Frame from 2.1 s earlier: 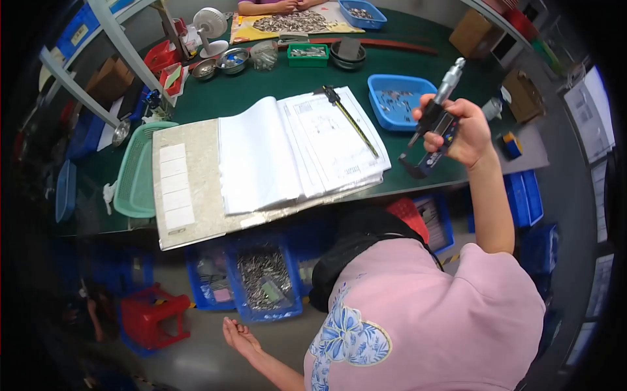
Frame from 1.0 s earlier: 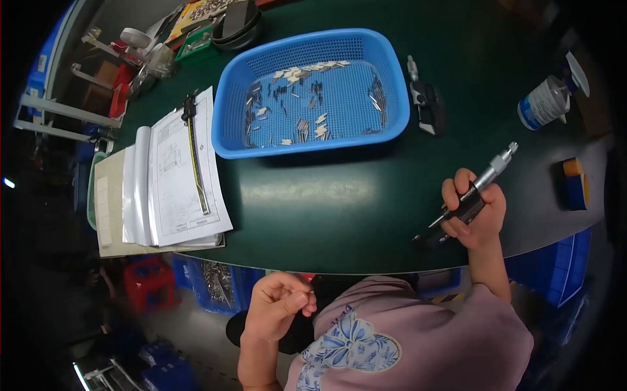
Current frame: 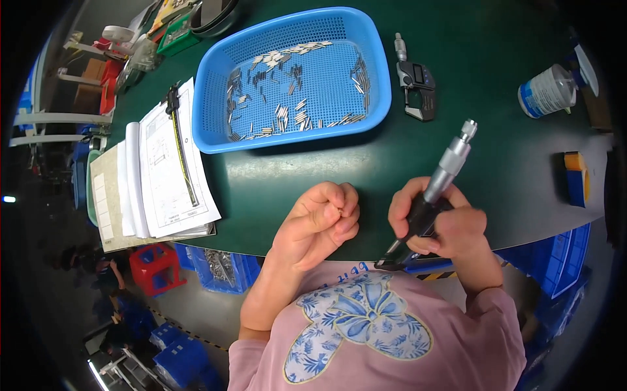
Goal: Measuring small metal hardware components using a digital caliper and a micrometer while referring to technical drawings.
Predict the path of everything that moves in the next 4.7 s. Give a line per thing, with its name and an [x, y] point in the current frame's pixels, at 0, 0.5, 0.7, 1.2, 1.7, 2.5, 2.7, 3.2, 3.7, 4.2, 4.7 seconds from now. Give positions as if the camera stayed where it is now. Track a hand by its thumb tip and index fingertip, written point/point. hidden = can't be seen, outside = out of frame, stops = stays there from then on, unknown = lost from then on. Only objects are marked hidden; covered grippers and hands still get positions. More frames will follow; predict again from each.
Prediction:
black and silver digital micrometer: [424, 210] [287, 230] [260, 235] [258, 233] [256, 231] [270, 221] [270, 236] [239, 239] [257, 193] [264, 186] [253, 177]
small metal pin: [341, 209] [255, 241] [239, 246] [242, 239] [240, 240] [254, 211] [251, 220] [238, 215] [250, 232] [254, 233] [245, 224]
left hand: [327, 206]/[335, 203] [250, 238]/[254, 230] [235, 245]/[235, 238] [233, 238]/[237, 229] [242, 245]/[233, 230] [244, 207]/[259, 188] [243, 222]/[254, 203] [230, 215]/[241, 214] [240, 220]/[254, 225] [244, 217]/[258, 228] [233, 210]/[247, 220]
right hand: [436, 215]/[403, 207] [263, 244]/[266, 234] [242, 250]/[247, 237] unknown

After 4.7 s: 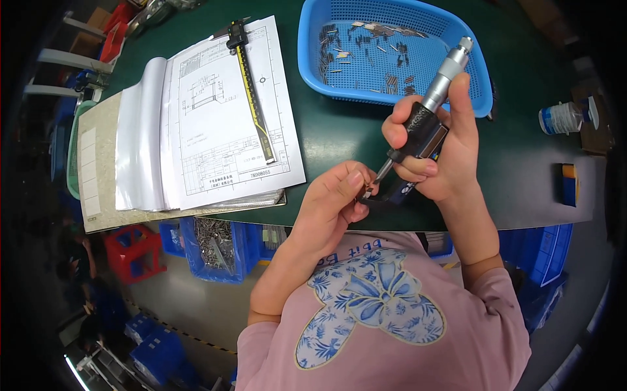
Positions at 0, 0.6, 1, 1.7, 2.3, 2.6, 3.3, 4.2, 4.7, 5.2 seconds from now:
black and silver digital micrometer: [422, 132] [424, 134] [416, 136] [391, 118] [398, 112] [382, 128] [391, 135] [404, 137] [393, 139] [391, 142]
small metal pin: [367, 189] [370, 191] [365, 194] [348, 178] [357, 170] [339, 197] [345, 203] [344, 207] stops
left hand: [355, 170]/[366, 184] [362, 174]/[373, 187] [357, 177]/[370, 189] [338, 163]/[352, 174] [346, 158]/[360, 171] [330, 180]/[344, 193] [335, 189]/[348, 198] unknown
right hand: [462, 78]/[400, 116] [467, 82]/[402, 123] [464, 81]/[392, 121] [435, 59]/[356, 91] [439, 51]/[371, 86] [430, 56]/[339, 108] [437, 65]/[351, 119] [450, 74]/[371, 122] [441, 73]/[354, 118] [437, 70]/[348, 125]

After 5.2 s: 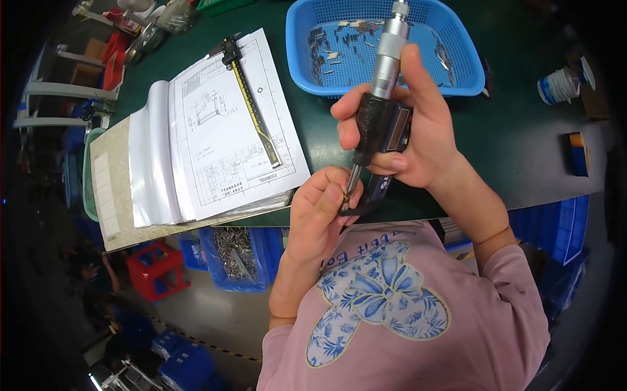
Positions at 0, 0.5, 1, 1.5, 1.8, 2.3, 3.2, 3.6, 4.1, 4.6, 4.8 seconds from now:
black and silver digital micrometer: [380, 124] [396, 132] [390, 132] [384, 130] [375, 129] [364, 127] [351, 130] [332, 134] [329, 132] [327, 118] [331, 109]
small metal pin: [346, 198] [352, 205] [352, 205] [350, 202] [345, 201] [334, 189] [334, 196] [319, 200] [312, 194] [307, 182] [307, 173]
left hand: [333, 189]/[349, 191] [339, 194]/[353, 199] [342, 195]/[355, 199] [337, 191]/[352, 195] [329, 187]/[347, 193] [317, 174]/[336, 185] [322, 184]/[336, 196] [307, 190]/[322, 197] [296, 182]/[314, 191] [295, 171]/[311, 182] [297, 161]/[311, 168]
right hand: [414, 48]/[337, 114] [440, 53]/[352, 122] [429, 48]/[350, 124] [419, 54]/[346, 123] [408, 52]/[343, 121] [397, 65]/[328, 117] [369, 97]/[319, 115] [341, 75]/[306, 126] [336, 75]/[304, 125] [343, 60]/[303, 108] [346, 55]/[306, 97]

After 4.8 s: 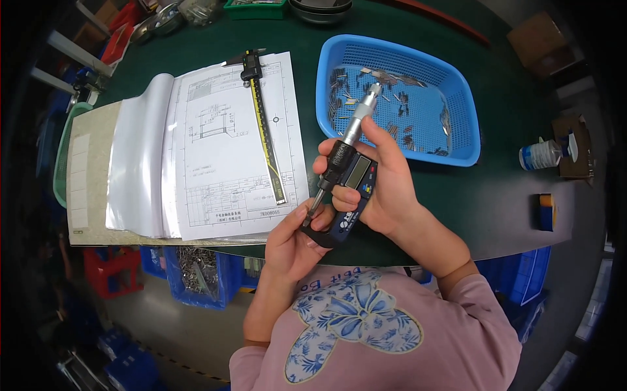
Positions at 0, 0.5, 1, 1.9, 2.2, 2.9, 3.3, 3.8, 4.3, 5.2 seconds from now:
black and silver digital micrometer: [347, 165] [360, 165] [358, 166] [365, 184] [377, 218] [374, 234] [366, 234] [366, 235] [371, 220] [387, 174]
small metal pin: [308, 218] [327, 223] [328, 226] hidden hidden hidden hidden hidden hidden [315, 239]
left hand: [300, 204]/[313, 214] [317, 211]/[327, 221] [319, 212]/[329, 224] [283, 217]/[296, 225] [222, 209]/[228, 212] [220, 171]/[213, 171] [220, 172]/[215, 173] [222, 173]/[216, 173] [224, 181]/[221, 176] [310, 235]/[319, 225]
right hand: [372, 118]/[325, 148] [384, 117]/[340, 152] [381, 119]/[338, 155] [394, 132]/[340, 174] [372, 199]/[360, 197] [376, 226]/[393, 190] [371, 228]/[390, 188] [371, 227]/[391, 190] unknown

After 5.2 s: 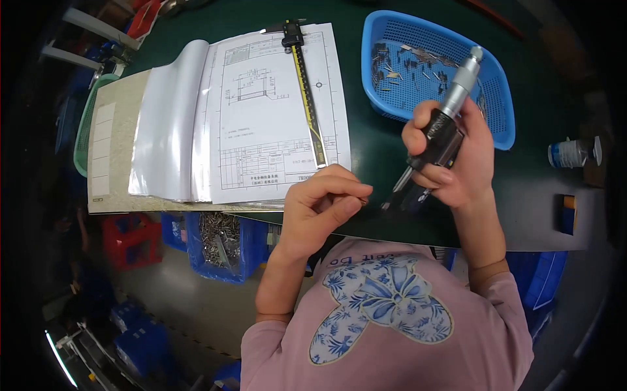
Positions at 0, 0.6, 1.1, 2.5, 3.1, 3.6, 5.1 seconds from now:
black and silver digital micrometer: [441, 139] [423, 163] [412, 160] [399, 156] [391, 200] [398, 206] [428, 17]
small metal pin: [363, 201] [389, 231] [383, 229] [362, 209] [358, 191] [355, 177] [244, 168]
left hand: [359, 198]/[369, 187] [383, 231]/[377, 217] [378, 227]/[371, 217] [355, 199]/[362, 204] [352, 172]/[367, 179] [343, 174]/[356, 173] [243, 162]/[239, 172]
right hand: [458, 93]/[424, 120] [436, 114]/[407, 150] [427, 112]/[393, 144] [427, 101]/[383, 143] [387, 197]/[385, 188] [384, 204]/[381, 194] [429, 20]/[443, 27]

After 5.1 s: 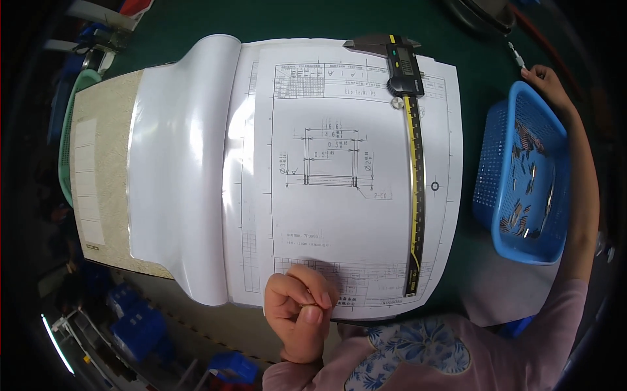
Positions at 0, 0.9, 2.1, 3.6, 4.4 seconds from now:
black and silver digital micrometer: [521, 65] [531, 73] [539, 83] stops
small metal pin: [313, 306] hidden [530, 245] [351, 311] [427, 310]
digital caliper with black and yellow scale: [413, 137] [413, 137] [413, 137] [419, 127] [523, 312]
left hand: [315, 306]/[302, 299] [344, 322]/[327, 307] [531, 256]/[525, 248] [341, 317]/[351, 304] [413, 313]/[428, 300]
right hand: [522, 70]/[531, 82] [547, 78]/[551, 77] [587, 239]/[587, 232] [397, 56]/[421, 79] [507, 334]/[541, 310]

